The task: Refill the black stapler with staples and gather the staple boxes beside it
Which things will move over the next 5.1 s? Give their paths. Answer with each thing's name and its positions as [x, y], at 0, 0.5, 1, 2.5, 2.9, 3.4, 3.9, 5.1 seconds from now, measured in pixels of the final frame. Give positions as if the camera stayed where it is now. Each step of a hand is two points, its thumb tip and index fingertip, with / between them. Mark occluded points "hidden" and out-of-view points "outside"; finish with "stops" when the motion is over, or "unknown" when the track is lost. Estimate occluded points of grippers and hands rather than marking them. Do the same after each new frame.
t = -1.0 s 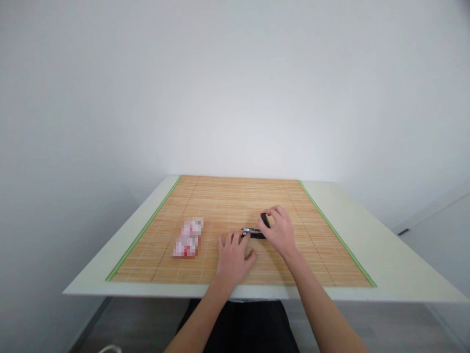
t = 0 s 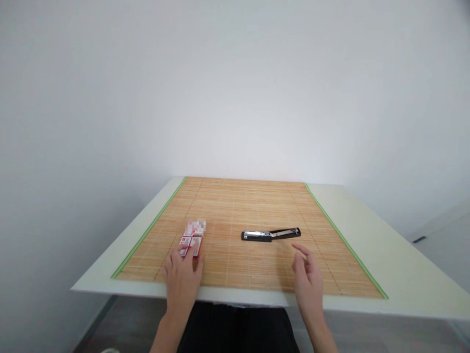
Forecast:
black stapler: [269, 235] [269, 235] [269, 235] [269, 235] [269, 235] [269, 235] [270, 236] [265, 249]
red and white staple box with sliding tray: [195, 246] [250, 260] [258, 260] [246, 261] [253, 261] [254, 262] stops
silver strip of staples: hidden hidden hidden [250, 258] [270, 258] [264, 258] [259, 258] [253, 248]
left hand: [198, 256]/[197, 244] [243, 269]/[251, 248] [256, 266]/[260, 241] [248, 267]/[246, 255] [249, 269]/[246, 254] [254, 274]/[253, 254] [251, 243]/[247, 232] [253, 255]/[250, 247]
right hand: [298, 255]/[295, 247] [267, 270]/[262, 262] [275, 263]/[267, 269] [254, 258]/[255, 258] [267, 262]/[270, 263] [260, 272]/[255, 258] [254, 262]/[253, 259] [261, 250]/[260, 247]

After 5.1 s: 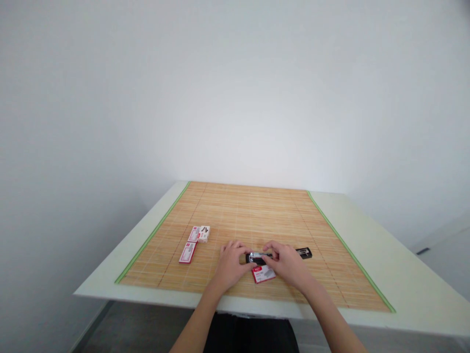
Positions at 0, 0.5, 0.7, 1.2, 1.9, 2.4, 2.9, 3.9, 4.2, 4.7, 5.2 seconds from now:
black stapler: [270, 257] [274, 258] [277, 257] [261, 252] [269, 252] [281, 253] [276, 259] [269, 259] stops
red and white staple box with sliding tray: [264, 273] [264, 273] [264, 273] [264, 273] [264, 273] [264, 276] [256, 265] [258, 265] [258, 265] hidden hidden
red staple box with white label: [195, 234] [195, 234] [195, 234] [195, 234] [195, 234] [195, 234] [195, 234] [194, 235] [188, 225] [256, 261] [258, 265]
left hand: [258, 263]/[254, 254] [258, 263]/[255, 254] [258, 263]/[254, 254] [257, 262]/[255, 254] [258, 261]/[255, 253] [265, 288]/[272, 264] [260, 282]/[256, 259] [199, 241]/[195, 227] [199, 231]/[194, 220] [264, 279]/[259, 253] [260, 283]/[262, 259]
right hand: [266, 257]/[265, 254] [281, 250]/[279, 248] [314, 245]/[310, 246] [260, 249]/[261, 244] [274, 252]/[271, 250] [281, 253]/[281, 258] [279, 258]/[273, 260] [279, 257]/[271, 259] [279, 258]/[271, 256] [275, 260]/[271, 254] [274, 262]/[269, 259]

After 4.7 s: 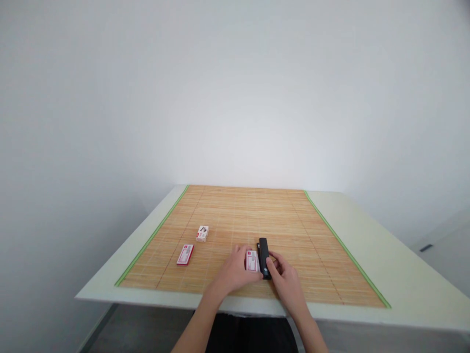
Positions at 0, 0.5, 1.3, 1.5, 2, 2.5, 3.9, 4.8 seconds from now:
black stapler: [264, 258] [264, 259] [264, 259] [265, 260] [264, 259] [264, 259] [265, 258] [301, 256]
red staple box with white label: [185, 255] [185, 255] [185, 255] [185, 255] [246, 261] [254, 263] [255, 264] [295, 261]
small white staple box with black picture: [202, 233] [202, 233] [202, 233] [202, 233] [202, 233] [202, 233] [253, 243] [287, 243]
left hand: [259, 278]/[255, 253] [255, 282]/[257, 259] [209, 267]/[207, 242] [187, 264]/[184, 242] [253, 277]/[245, 255] [264, 280]/[254, 255] [249, 239]/[249, 241] [293, 255]/[293, 243]
right hand: [270, 259]/[267, 254] [269, 261]/[265, 259] [269, 261]/[267, 258] [268, 261]/[267, 257] [268, 261]/[266, 257] [268, 260]/[265, 256] [262, 280]/[267, 254] [301, 278]/[298, 254]

